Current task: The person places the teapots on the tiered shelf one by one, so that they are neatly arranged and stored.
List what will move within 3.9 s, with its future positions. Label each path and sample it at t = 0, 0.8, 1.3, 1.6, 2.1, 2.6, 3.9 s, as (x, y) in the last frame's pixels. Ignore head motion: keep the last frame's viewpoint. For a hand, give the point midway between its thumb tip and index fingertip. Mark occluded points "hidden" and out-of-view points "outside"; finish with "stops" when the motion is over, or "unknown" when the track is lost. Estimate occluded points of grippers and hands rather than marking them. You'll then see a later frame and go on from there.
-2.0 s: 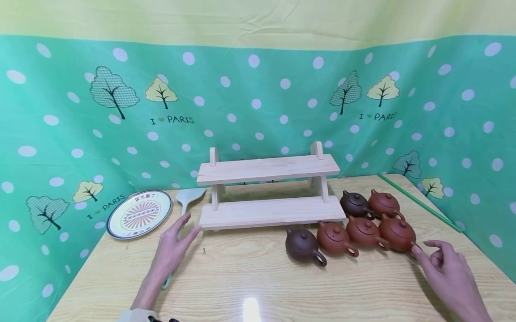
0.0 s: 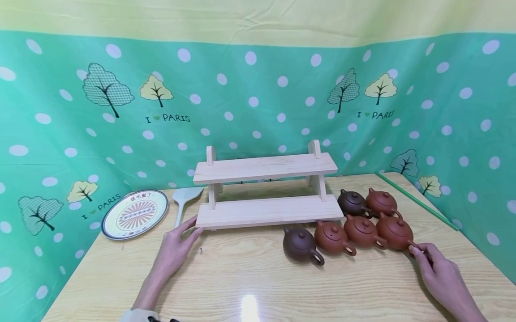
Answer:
reddish-brown clay teapot: (395, 233) (397, 230) (397, 224) (395, 221) (385, 212) (374, 208) (332, 198)
right hand: (416, 251) (420, 250) (419, 246) (418, 242) (409, 233) (395, 227) (353, 213)

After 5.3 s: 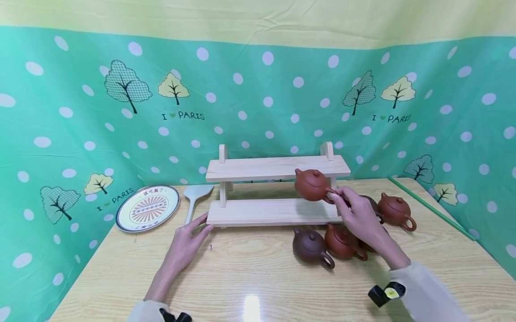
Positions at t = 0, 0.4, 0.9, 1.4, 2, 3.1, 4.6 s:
reddish-brown clay teapot: (312, 185) (304, 181) (293, 177) (285, 173) (274, 169) (257, 163) (254, 161)
right hand: (331, 198) (322, 194) (310, 190) (300, 184) (288, 180) (269, 171) (281, 175)

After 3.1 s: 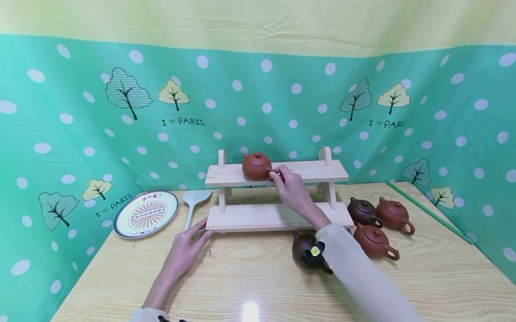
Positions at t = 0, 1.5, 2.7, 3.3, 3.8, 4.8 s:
right hand: (268, 175) (280, 180) (345, 206) (370, 217) (388, 226) (392, 248)

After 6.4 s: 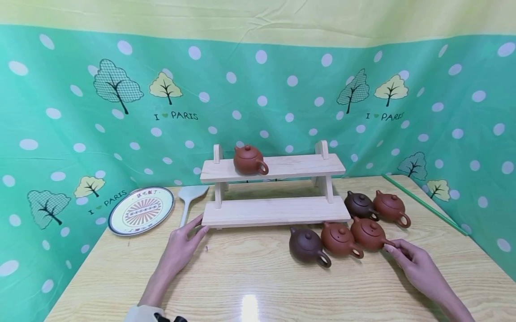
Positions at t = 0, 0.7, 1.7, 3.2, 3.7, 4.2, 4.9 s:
reddish-brown clay teapot: (368, 234) (370, 234) (367, 221) (334, 192) (323, 182) (312, 173) (298, 167)
right hand: (385, 247) (389, 246) (389, 234) (355, 204) (343, 192) (331, 182) (315, 174)

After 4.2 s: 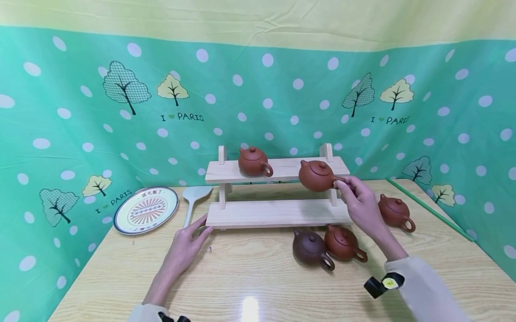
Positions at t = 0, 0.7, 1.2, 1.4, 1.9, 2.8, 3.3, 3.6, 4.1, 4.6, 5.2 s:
reddish-brown clay teapot: (317, 175) (303, 169) (294, 167) (291, 166) (286, 164) (283, 161) stops
right hand: (335, 185) (319, 176) (308, 173) (304, 172) (297, 169) (292, 165) (291, 164) (294, 167) (317, 185) (343, 207) (356, 229)

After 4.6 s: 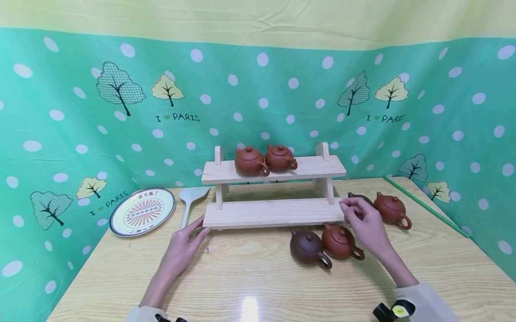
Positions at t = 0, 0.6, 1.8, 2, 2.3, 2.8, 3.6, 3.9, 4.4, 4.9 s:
reddish-brown clay teapot: (339, 241) (339, 241) (339, 241) (339, 240) (339, 240) (338, 240) (338, 240) (339, 241) (344, 233) (342, 209)
right hand: (340, 206) (353, 228) (358, 250) (356, 252) (354, 254) (353, 255) (357, 254) (359, 253) (364, 245) (363, 222)

